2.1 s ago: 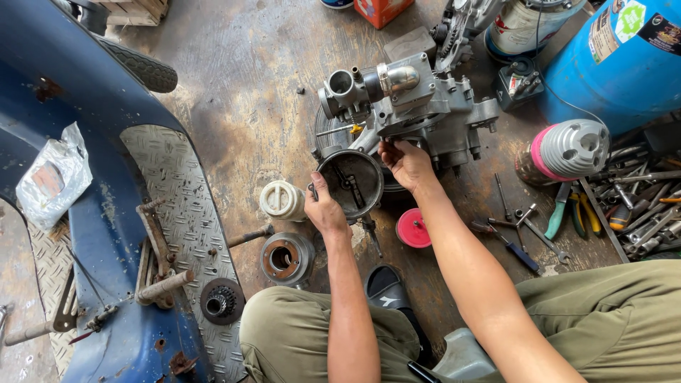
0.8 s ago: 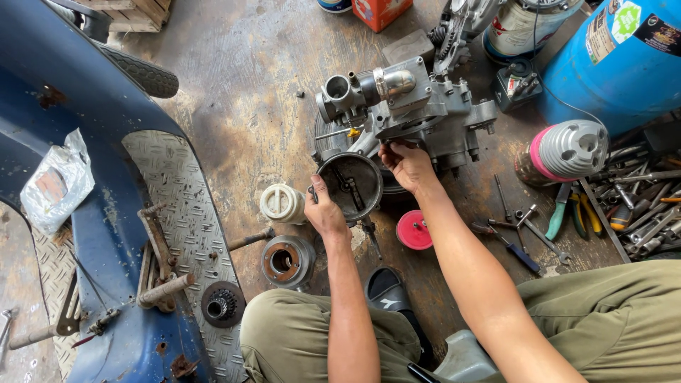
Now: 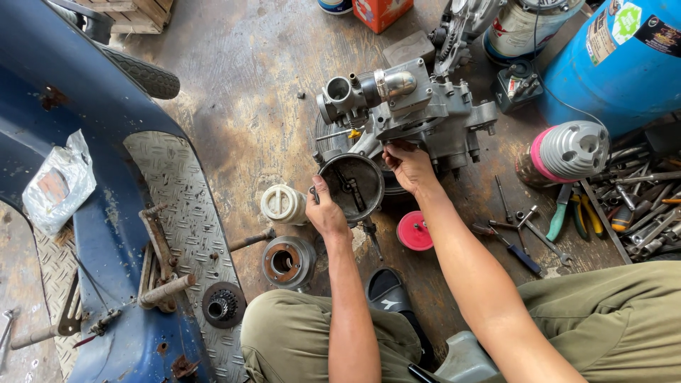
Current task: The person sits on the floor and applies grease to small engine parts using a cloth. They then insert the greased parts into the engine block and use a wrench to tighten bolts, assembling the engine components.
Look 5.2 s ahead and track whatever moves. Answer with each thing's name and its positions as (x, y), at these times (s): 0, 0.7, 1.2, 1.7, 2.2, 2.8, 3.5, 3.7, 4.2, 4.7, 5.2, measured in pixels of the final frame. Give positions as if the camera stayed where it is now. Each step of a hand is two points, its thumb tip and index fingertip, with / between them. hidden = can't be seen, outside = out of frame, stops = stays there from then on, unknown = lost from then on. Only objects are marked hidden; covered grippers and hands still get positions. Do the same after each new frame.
round grey metal clutch cover: (350, 187) (351, 187) (351, 187) (352, 187) (352, 186) (367, 186) (380, 184) stops
left hand: (313, 177)/(330, 178) (314, 178)/(330, 177) (314, 177)/(330, 177) (315, 177)/(331, 178) (316, 177)/(332, 177) (330, 174)/(346, 172) (346, 170)/(356, 166) stops
right hand: (390, 146)/(390, 143) (394, 143)/(389, 144) (394, 144)/(390, 144) (389, 149)/(389, 146) (400, 161)/(395, 154) (424, 165)/(421, 161) (458, 91)/(463, 90) (455, 88)/(462, 88) (456, 92)/(464, 91) (453, 92)/(461, 90) (453, 93)/(458, 93)

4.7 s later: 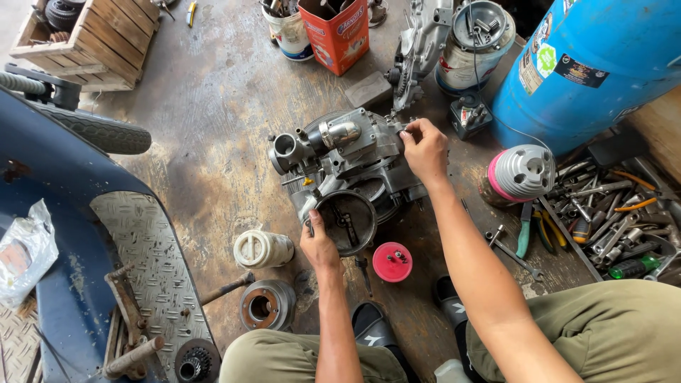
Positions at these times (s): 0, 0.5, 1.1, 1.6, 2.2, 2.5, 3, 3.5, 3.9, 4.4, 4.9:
round grey metal clutch cover: (345, 222) (344, 221) (348, 221) (368, 218) (382, 229) (390, 229) (419, 203) (408, 192) (396, 190) (394, 195) (369, 186)
left hand: (311, 211)/(322, 208) (310, 211)/(322, 208) (312, 211)/(325, 207) (329, 209)/(338, 199) (356, 230)/(340, 217) (356, 229)/(350, 217) (448, 251)/(442, 238) (388, 224)/(387, 212) (373, 212)/(361, 189) (390, 219)/(353, 200) (374, 190)/(337, 189)
right hand: (403, 131)/(410, 129) (403, 132)/(407, 132) (420, 153)/(419, 146) (389, 208)/(373, 207) (396, 219)/(381, 224) (409, 215)/(389, 213) (429, 206)/(423, 198) (438, 185)/(430, 180) (439, 187)/(432, 182) (439, 190)/(431, 185) (419, 183)/(412, 178)

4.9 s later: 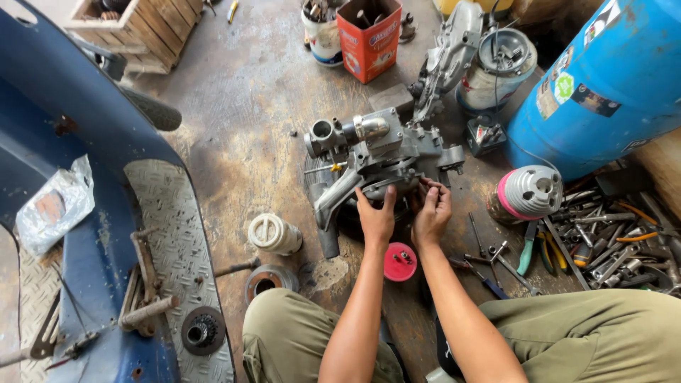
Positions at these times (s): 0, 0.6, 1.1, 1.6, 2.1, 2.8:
round grey metal clutch cover: (388, 185) (384, 165) (384, 164) (383, 165) stops
left hand: (394, 188)/(357, 185) (386, 170)/(357, 171) (385, 168)/(356, 169) (399, 170)/(356, 165) (395, 166)/(357, 164) (394, 167)/(352, 167)
right hand: (436, 188)/(430, 182) (432, 173)/(425, 167) (431, 171)/(426, 165) (429, 170)/(424, 165) (425, 168)/(421, 162) (422, 155)/(420, 146)

